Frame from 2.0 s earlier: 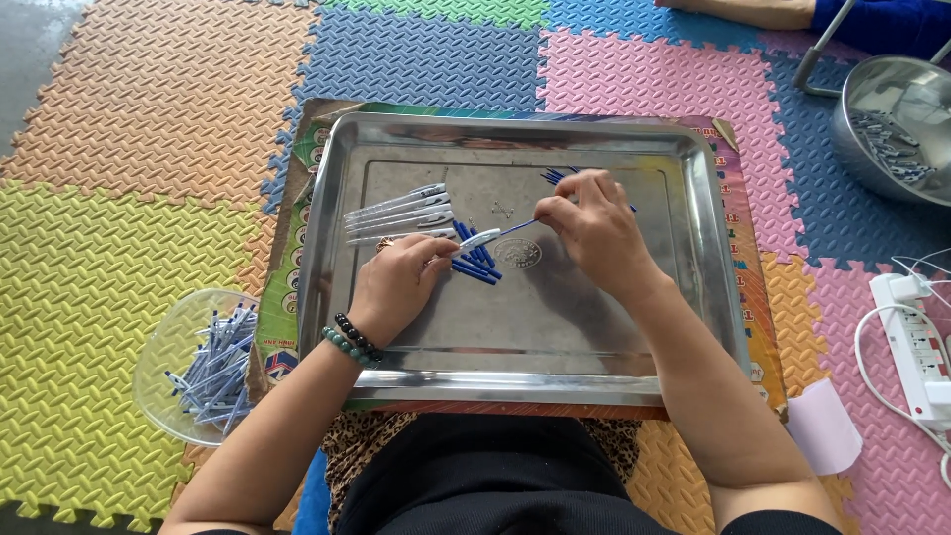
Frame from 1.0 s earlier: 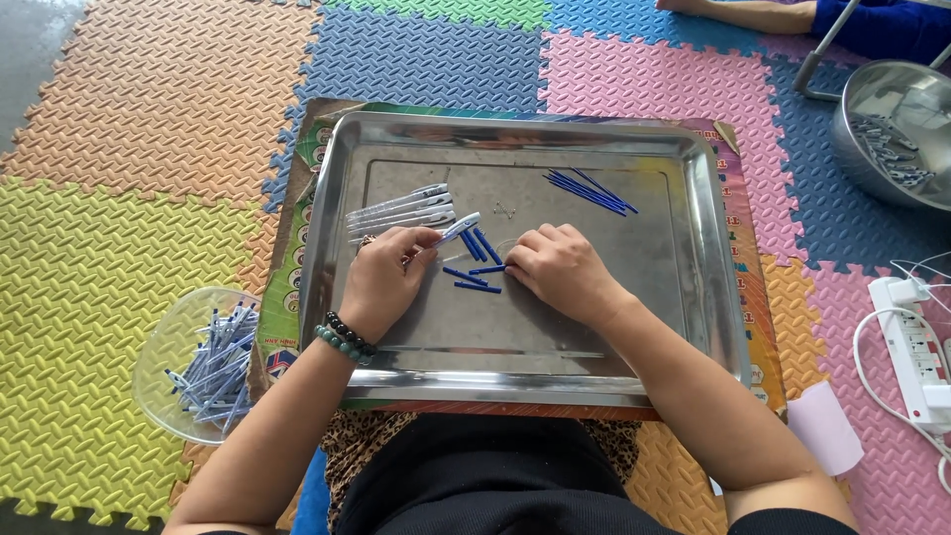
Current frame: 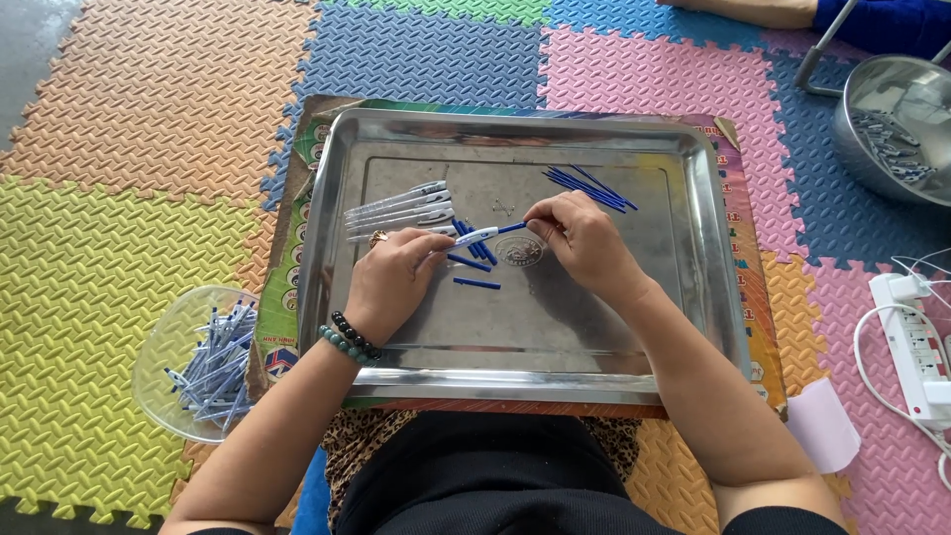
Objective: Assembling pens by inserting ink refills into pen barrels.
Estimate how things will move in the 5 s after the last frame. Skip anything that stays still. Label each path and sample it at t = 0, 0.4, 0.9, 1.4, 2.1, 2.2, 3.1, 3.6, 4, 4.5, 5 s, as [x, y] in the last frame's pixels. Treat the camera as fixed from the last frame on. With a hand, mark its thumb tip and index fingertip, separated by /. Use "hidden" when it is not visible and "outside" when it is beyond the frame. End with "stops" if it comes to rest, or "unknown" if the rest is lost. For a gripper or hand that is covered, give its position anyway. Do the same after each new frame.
clear pen barrel with white clip: [462, 241] [467, 246] [472, 248] [473, 249] [223, 265] [201, 307] hidden hidden hidden hidden hidden
clear pen barrel with white clip: [398, 233] [398, 233] [398, 233] [398, 233] [398, 233] [398, 233] [417, 238] [459, 235] [468, 240] [459, 221] [460, 226]
thin blue ink refill: hidden hidden hidden hidden hidden hidden hidden hidden hidden [569, 182] [542, 192]
left hand: [442, 254]/[450, 242] [448, 256]/[456, 247] [452, 260]/[458, 252] [451, 260]/[460, 256] [220, 289]/[220, 269] [191, 335]/[193, 318] [402, 241]/[407, 236] [445, 245]/[452, 236] [450, 248]/[462, 237] [446, 240]/[457, 225] [442, 242]/[456, 230]
right hand: [534, 224]/[529, 218] [520, 232]/[520, 230] [518, 238]/[516, 235] [514, 241]/[516, 240] [596, 192]/[595, 188] [589, 190]/[590, 186] [516, 210]/[514, 206] [512, 211]/[510, 208] [509, 218]/[505, 212] [585, 194]/[589, 188] [554, 192]/[555, 186]

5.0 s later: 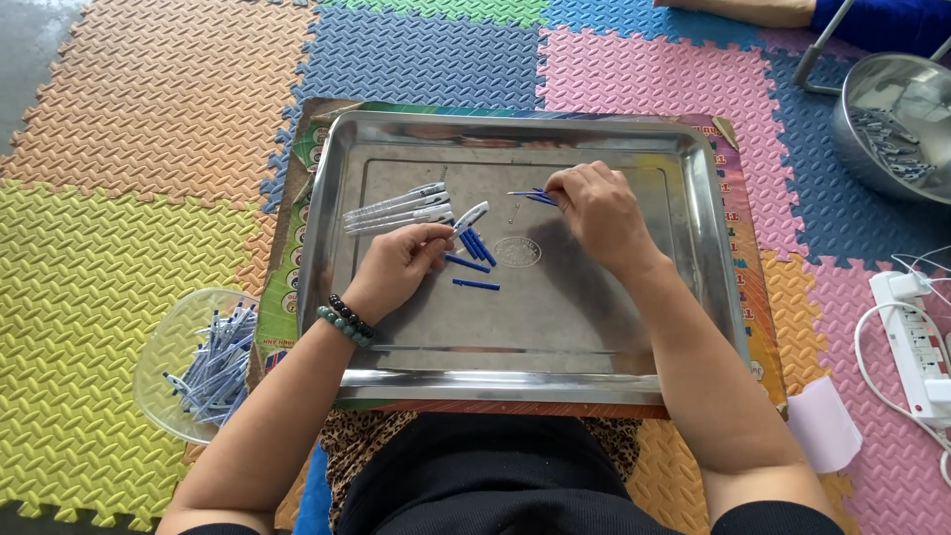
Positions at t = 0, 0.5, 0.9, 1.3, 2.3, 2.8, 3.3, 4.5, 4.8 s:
clear pen barrel with white clip: [458, 227] [463, 238] [468, 236] [454, 223] [467, 238] [473, 244] [473, 244] hidden hidden
thin blue ink refill: [539, 193] [512, 212] [508, 215] hidden hidden hidden hidden hidden hidden
short blue pen plunger: hidden hidden hidden [483, 250] [508, 218] [514, 231] [510, 232] hidden hidden
left hand: [440, 243]/[454, 231] [444, 248]/[457, 237] [450, 250]/[463, 237] [440, 241]/[451, 227] [447, 248]/[459, 238] [451, 251]/[465, 244] [451, 253]/[464, 247] [174, 333]/[166, 317] [329, 221]/[339, 212]
right hand: [552, 193]/[552, 187] [530, 200]/[531, 194] [511, 203]/[511, 172] [502, 257]/[500, 251] [521, 213]/[525, 209] [505, 241]/[512, 228] [512, 230]/[515, 230] [527, 209]/[526, 212] [532, 210]/[529, 206]

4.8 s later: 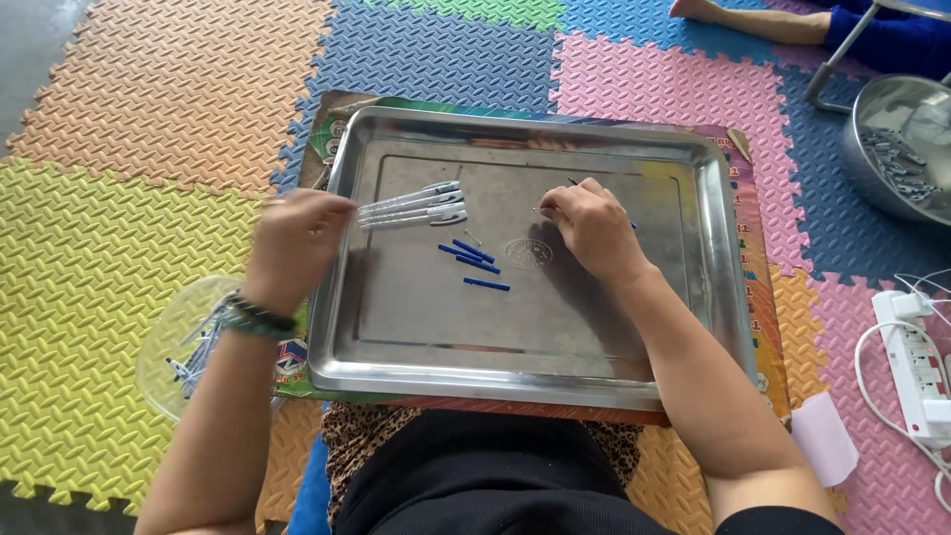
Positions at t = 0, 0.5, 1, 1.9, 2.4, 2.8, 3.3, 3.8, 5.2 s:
clear pen barrel with white clip: [413, 221] [455, 230] [482, 235] [468, 229] [473, 229] [476, 237] [458, 209] [461, 211] [482, 234]
thin blue ink refill: hidden hidden hidden [570, 204] [534, 209] [527, 212] hidden hidden hidden
short blue pen plunger: [478, 265] [478, 265] [478, 265] [478, 265] [478, 265] [478, 265] [478, 265] [474, 265] [532, 203]
left hand: [344, 213]/[355, 205] [437, 239]/[440, 232] [455, 244]/[464, 239] [448, 242]/[456, 232] [449, 244]/[459, 234] [452, 247]/[462, 240] [445, 236]/[457, 222] [447, 235]/[452, 222] [456, 247]/[466, 236]
right hand: [545, 212]/[543, 207] [539, 203]/[543, 197] [525, 216]/[528, 212] [589, 204]/[591, 205] [547, 203]/[549, 200] [545, 205]/[545, 200] [514, 232]/[512, 224] [478, 269]/[487, 260] [546, 195]/[544, 188]

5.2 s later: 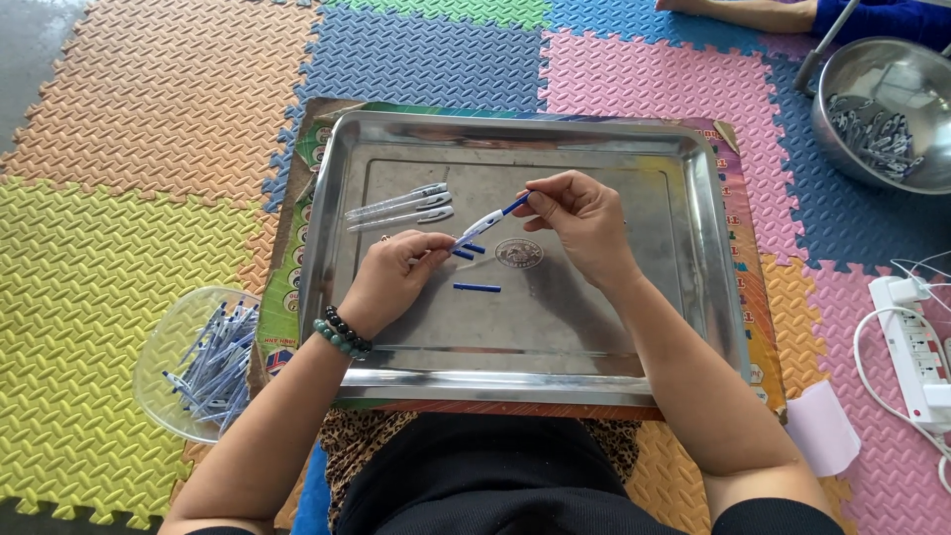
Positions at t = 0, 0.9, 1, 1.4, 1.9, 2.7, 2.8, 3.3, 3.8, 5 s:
clear pen barrel with white clip: [467, 236] [471, 245] [468, 241] [211, 268] hidden hidden hidden hidden hidden hidden
clear pen barrel with white clip: [401, 218] [401, 218] [401, 218] [401, 218] [401, 218] [463, 234] [466, 236] [472, 245] [457, 228] [421, 224]
thin blue ink refill: [576, 230] [576, 230] [576, 230] [576, 230] [576, 230] hidden hidden hidden [549, 219] hidden
short blue pen plunger: [516, 204] [510, 224] [508, 222] hidden hidden hidden hidden hidden hidden hidden
left hand: [443, 250]/[453, 239] [445, 254]/[459, 247] [441, 254]/[453, 245] [192, 293]/[196, 284] [260, 210]/[265, 190] [443, 247]/[450, 240] [445, 247]/[453, 241] [456, 254]/[464, 246] [442, 244]/[452, 234] [435, 235]/[443, 221]
right hand: [529, 195]/[527, 189] [513, 223]/[514, 221] [513, 222]/[509, 218] [482, 237]/[479, 228] [483, 260]/[482, 250] [512, 224]/[514, 217] [510, 228]/[510, 222] [503, 232]/[499, 226] [560, 221]/[563, 216] [503, 239]/[500, 224]

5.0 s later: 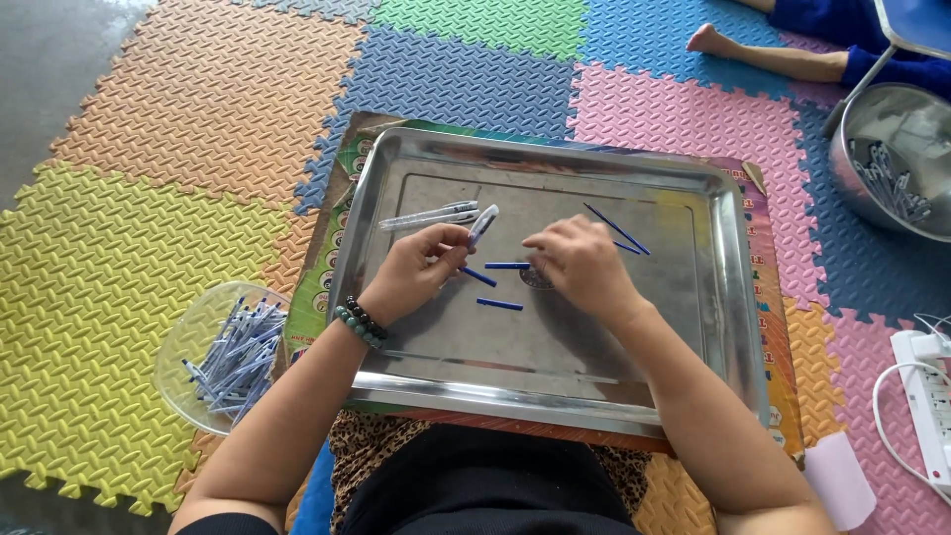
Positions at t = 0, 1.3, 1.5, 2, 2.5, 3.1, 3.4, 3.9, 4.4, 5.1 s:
clear pen barrel with white clip: [473, 236] [483, 252] [489, 257] [492, 259] [495, 258] [494, 260] [493, 260] [325, 201] hidden hidden
short blue pen plunger: [507, 266] [539, 234] [540, 243] [536, 251] [534, 254] [530, 255] [529, 255] hidden hidden hidden
left hand: [466, 248]/[474, 236] [471, 265]/[483, 247] [474, 266]/[482, 252] [475, 264]/[488, 255] [475, 264]/[487, 258] [477, 268]/[488, 260] [477, 269]/[487, 260] [305, 218]/[320, 205] [195, 272]/[187, 250] [423, 233]/[430, 220]
right hand: [530, 258]/[528, 244] [557, 234]/[551, 229] [551, 239]/[549, 234] [540, 254]/[542, 245] [540, 253]/[536, 250] [532, 254]/[532, 254] [533, 250]/[532, 257] [521, 260]/[521, 258] [569, 197]/[558, 179] [530, 223]/[533, 219]

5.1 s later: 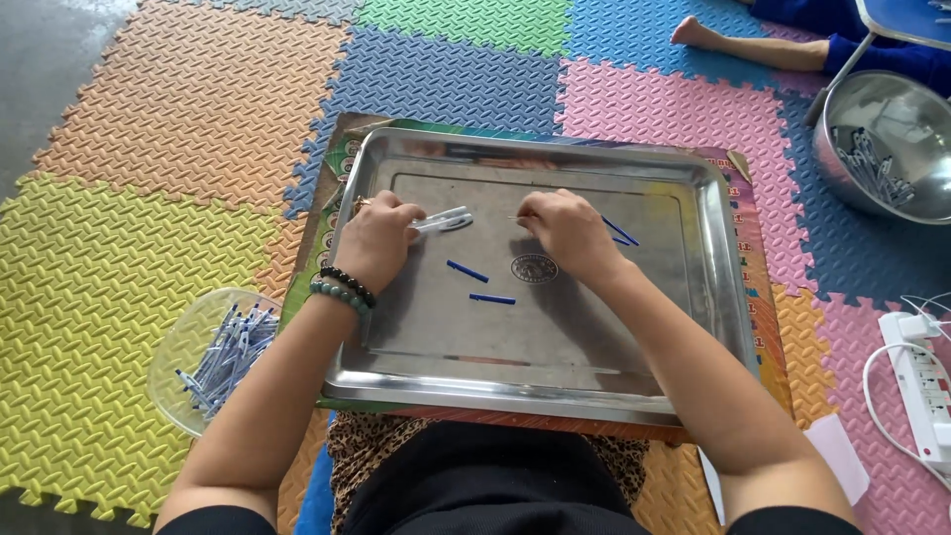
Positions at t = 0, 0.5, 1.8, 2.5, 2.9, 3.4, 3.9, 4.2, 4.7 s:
clear pen barrel with white clip: [426, 227] [502, 250] [484, 243] [491, 245] [473, 231] [482, 243] [496, 251] [495, 250] [499, 257]
short blue pen plunger: [492, 299] [492, 299] [492, 299] [492, 299] [495, 295] [540, 231] [538, 244] [540, 244] [538, 256]
left hand: [414, 233]/[420, 219] [483, 265]/[491, 248] [471, 258]/[476, 240] [485, 262]/[490, 241] [470, 247]/[471, 227] [467, 256]/[474, 239] [476, 263]/[485, 253] stops
right hand: [519, 220]/[523, 216] [549, 242]/[548, 236] [560, 230]/[560, 226] [545, 230]/[532, 203] [505, 293]/[510, 282] [552, 233]/[550, 227] [546, 243]/[545, 244] [552, 244]/[550, 241] [543, 254]/[541, 259]

